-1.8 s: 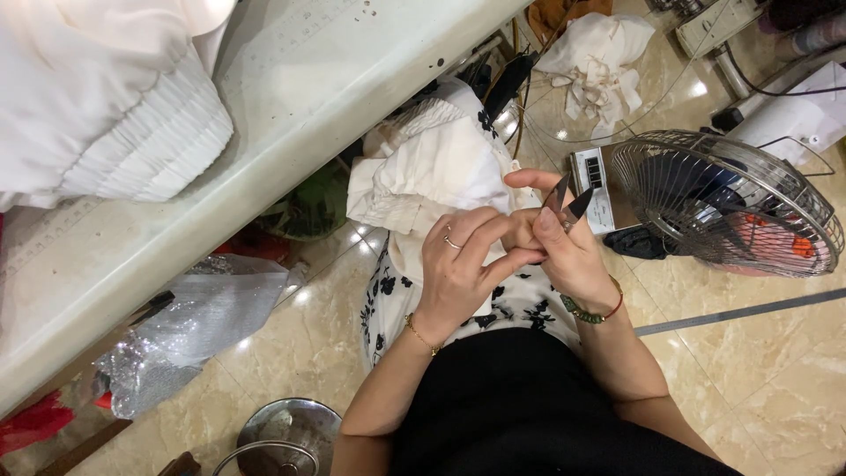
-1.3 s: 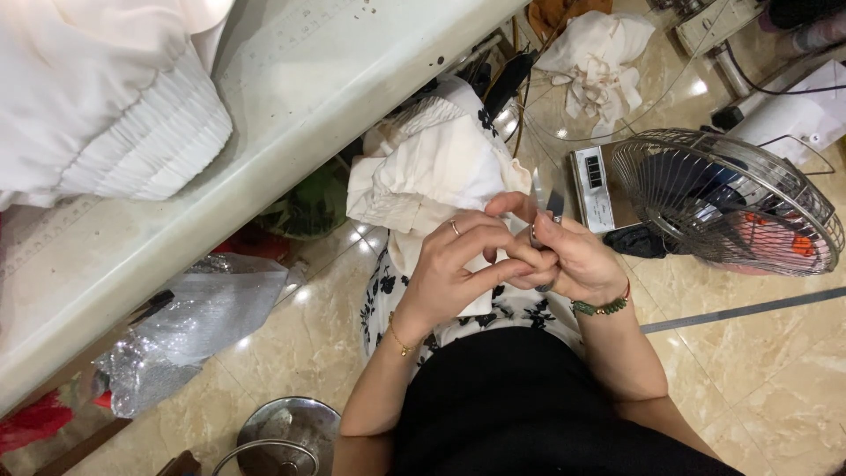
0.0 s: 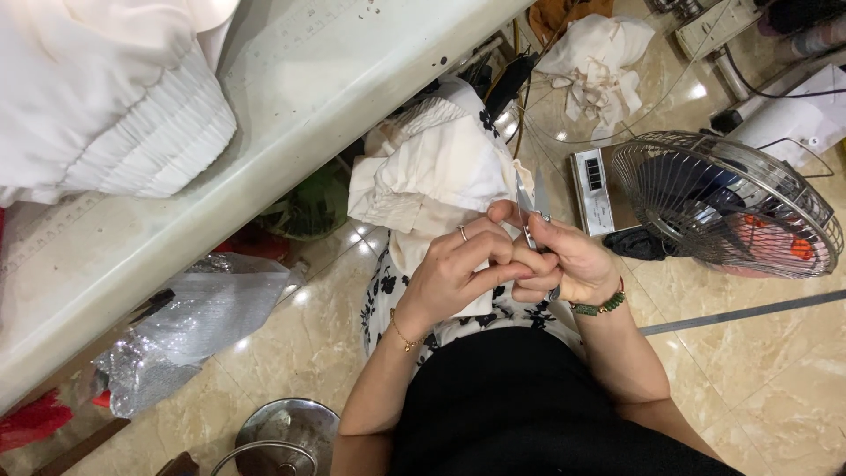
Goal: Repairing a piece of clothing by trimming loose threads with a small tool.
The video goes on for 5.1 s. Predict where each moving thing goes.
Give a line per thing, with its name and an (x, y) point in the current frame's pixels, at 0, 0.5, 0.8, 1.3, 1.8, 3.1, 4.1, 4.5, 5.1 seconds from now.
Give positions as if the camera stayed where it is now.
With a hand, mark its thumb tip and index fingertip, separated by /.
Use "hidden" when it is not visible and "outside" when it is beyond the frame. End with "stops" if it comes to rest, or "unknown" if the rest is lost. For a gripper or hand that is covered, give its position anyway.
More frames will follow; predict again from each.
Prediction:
metal thread snips: (534, 230) (534, 230) (543, 227) (561, 229) (563, 223) (540, 253) (524, 265) (562, 229) (559, 231)
left hand: (525, 267)/(518, 257) (522, 269)/(511, 255) (524, 264)/(508, 245) (513, 244)/(515, 231) (511, 240)/(516, 228) (503, 235)/(505, 221) (505, 247)/(491, 237) (507, 244)/(497, 216) (527, 259)/(508, 233)
right hand: (539, 213)/(495, 219) (540, 213)/(495, 222) (554, 211)/(501, 216) (558, 226)/(510, 194) (559, 219)/(508, 194) (519, 234)/(540, 227) (514, 246)/(519, 234) (535, 237)/(550, 214) (531, 240)/(546, 219)

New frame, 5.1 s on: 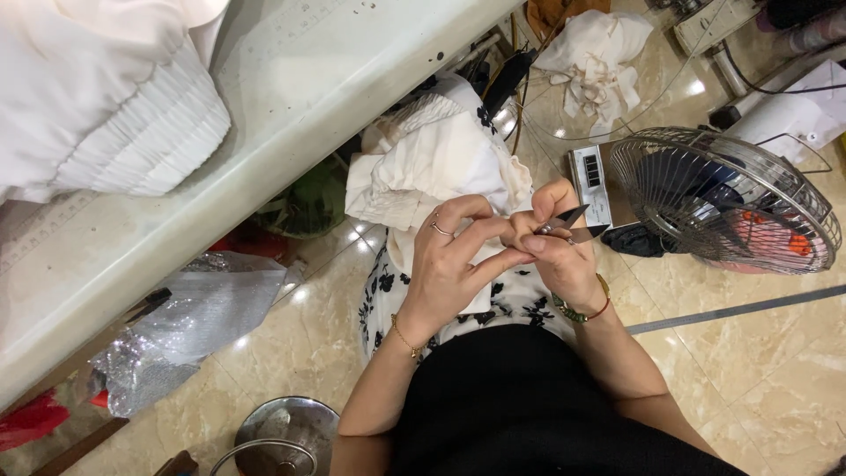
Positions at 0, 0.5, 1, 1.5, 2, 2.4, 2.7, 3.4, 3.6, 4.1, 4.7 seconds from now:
metal thread snips: (558, 229) (558, 228) (560, 218) (564, 212) (530, 229) (551, 212) (525, 236) (535, 199) (526, 200) (523, 209) (525, 209)
cream garment with elastic waistband: (431, 176) (431, 176) (431, 176) (431, 176) (441, 177) (441, 177) (446, 187) (451, 188) (451, 188) (446, 186) (444, 184)
left hand: (526, 258)/(507, 232) (532, 261)/(512, 233) (535, 264)/(514, 229) (471, 221)/(489, 197) (459, 202)/(463, 177) (452, 209)/(466, 185) (466, 205)/(464, 193) (469, 199)/(481, 199) (463, 195)/(476, 195) (458, 195)/(470, 192) (464, 199)/(470, 195)
right hand: (530, 238)/(545, 217) (534, 240)/(545, 218) (538, 237)/(542, 215) (549, 231)/(545, 212) (498, 216)/(501, 193) (522, 211)/(530, 193) (511, 223)/(513, 196) (518, 193)/(525, 183) (516, 206)/(527, 174) (499, 217)/(515, 188) (499, 218)/(518, 191)

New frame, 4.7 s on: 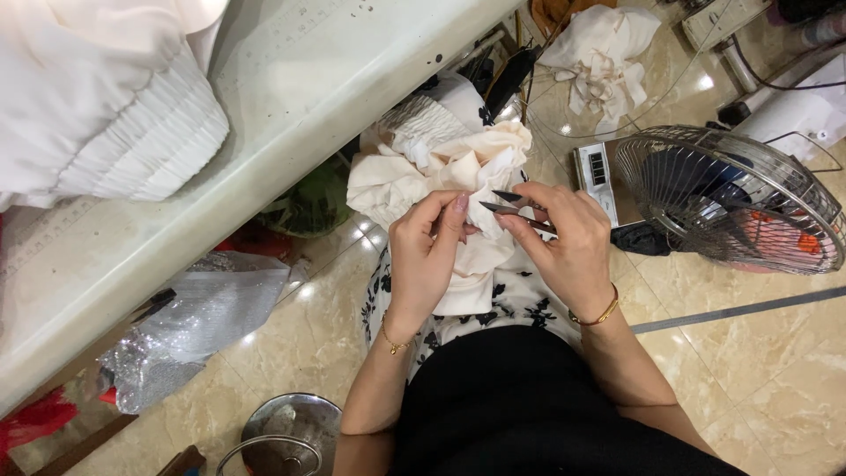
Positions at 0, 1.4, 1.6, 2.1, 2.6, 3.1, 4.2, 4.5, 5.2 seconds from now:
metal thread snips: (526, 212) (513, 220) (544, 211) (536, 216) (534, 213) (522, 214) (557, 219) (562, 212) (544, 215)
left hand: (464, 202)/(470, 198) (475, 209)/(492, 215) (468, 207)/(486, 213) (486, 213)/(490, 209) (481, 207)/(487, 194) (479, 208)/(481, 209) (499, 234)/(505, 217) (500, 234)/(493, 214) (459, 210)/(438, 205)
right hand: (500, 220)/(519, 193) (516, 223)/(501, 200) (570, 182)/(522, 194) (516, 204)/(526, 197) (523, 222)/(533, 187) (506, 229)/(528, 205) (530, 194)/(523, 170) (529, 212)/(528, 194) (529, 190)/(535, 184)

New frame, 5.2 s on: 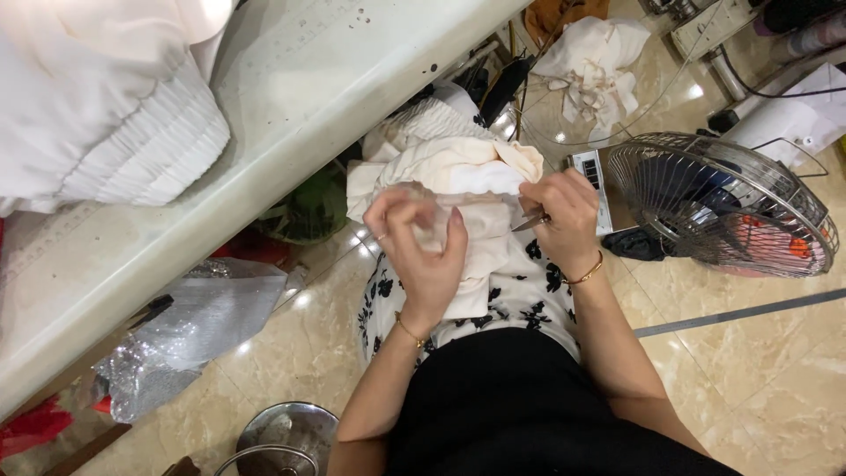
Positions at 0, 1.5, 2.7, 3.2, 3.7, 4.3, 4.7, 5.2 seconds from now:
metal thread snips: (537, 218) (511, 224) (523, 224) (559, 188) (518, 232) (519, 189) (559, 158) (669, 191)
cream garment with elastic waistband: (449, 188) (441, 186) (445, 184) (442, 181) (439, 182) (435, 188) (440, 186) (496, 159)
left hand: (453, 213)/(432, 209) (472, 213)/(478, 211) (485, 215)/(480, 214) (467, 207)/(474, 208) (464, 204)/(466, 217) (463, 208)/(469, 214) (422, 192)/(451, 178) (465, 178)/(501, 174)
right hand: (522, 194)/(527, 187) (499, 233)/(489, 200) (505, 218)/(506, 200) (536, 193)/(526, 191) (499, 207)/(494, 196) (488, 181)/(499, 173) (542, 143)/(535, 150) (682, 179)/(667, 182)

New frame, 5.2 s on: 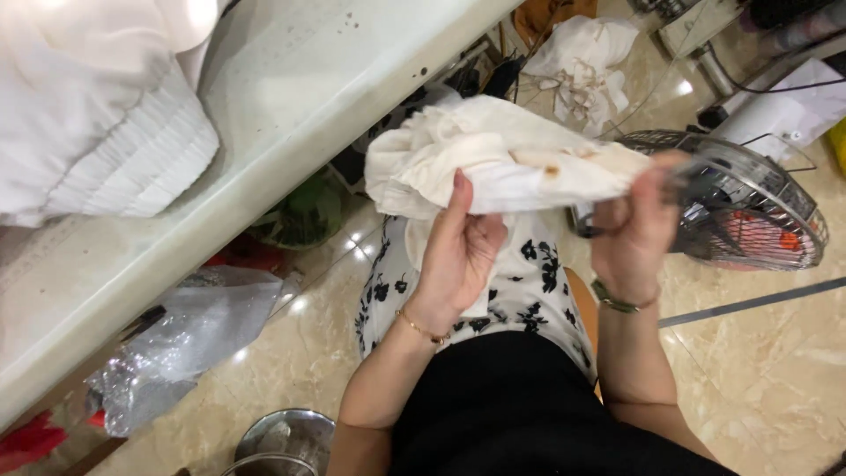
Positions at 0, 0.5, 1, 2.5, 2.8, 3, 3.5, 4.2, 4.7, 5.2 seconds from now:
metal thread snips: (654, 189) (588, 158) (574, 181) (542, 195) (542, 193) (542, 192) (562, 190) (574, 192) (582, 180) (557, 180)
cream garment with elastic waistband: (482, 161) (462, 138) (460, 139) (468, 150) stops
left hand: (452, 181)/(488, 176) (499, 140)/(508, 138) (492, 147)/(497, 146) (507, 182)/(507, 165) (507, 184)/(507, 167) (509, 182)/(512, 165) (510, 185)/(514, 176) (520, 184)/(527, 183) (502, 170)/(511, 171) (506, 174)/(510, 164)
right hand: (667, 178)/(652, 180) (580, 147)/(575, 150) (549, 175)/(553, 162) (521, 197)/(520, 162) (524, 194)/(522, 162) (527, 190)/(524, 162) (552, 180)/(532, 164) (542, 174)/(556, 172) (569, 176)/(577, 163) (535, 185)/(557, 170)

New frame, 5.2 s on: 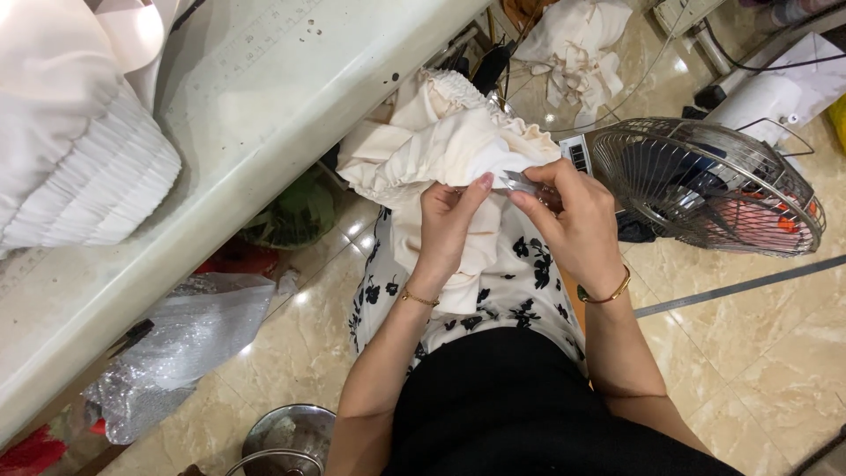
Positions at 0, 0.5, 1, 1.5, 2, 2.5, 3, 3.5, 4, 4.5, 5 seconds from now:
metal thread snips: (535, 189) (572, 185) (561, 168) (575, 174) (554, 204) (573, 184) (516, 200) (522, 197) (531, 207) (560, 174) (533, 206)
cream garment with elastic waistband: (449, 157) (450, 156) (445, 166) (439, 164) (445, 166) (455, 177) (451, 172) stops
left hand: (485, 182)/(490, 171) (480, 182)/(487, 181) (480, 243)/(487, 237) (484, 241)/(506, 217) (471, 182)/(470, 177) (460, 165)/(470, 173) (469, 167)/(472, 171) (471, 169)/(472, 178) (482, 176)/(480, 187) stops
right hand: (513, 194)/(535, 179) (544, 182)/(559, 153) (545, 168)/(544, 148) (556, 172)/(566, 154) (517, 197)/(524, 164) (545, 167)/(545, 178) (502, 206)/(501, 208) (507, 202)/(510, 205) (495, 190)/(505, 183) (558, 172)/(559, 174) (500, 190)/(507, 184)

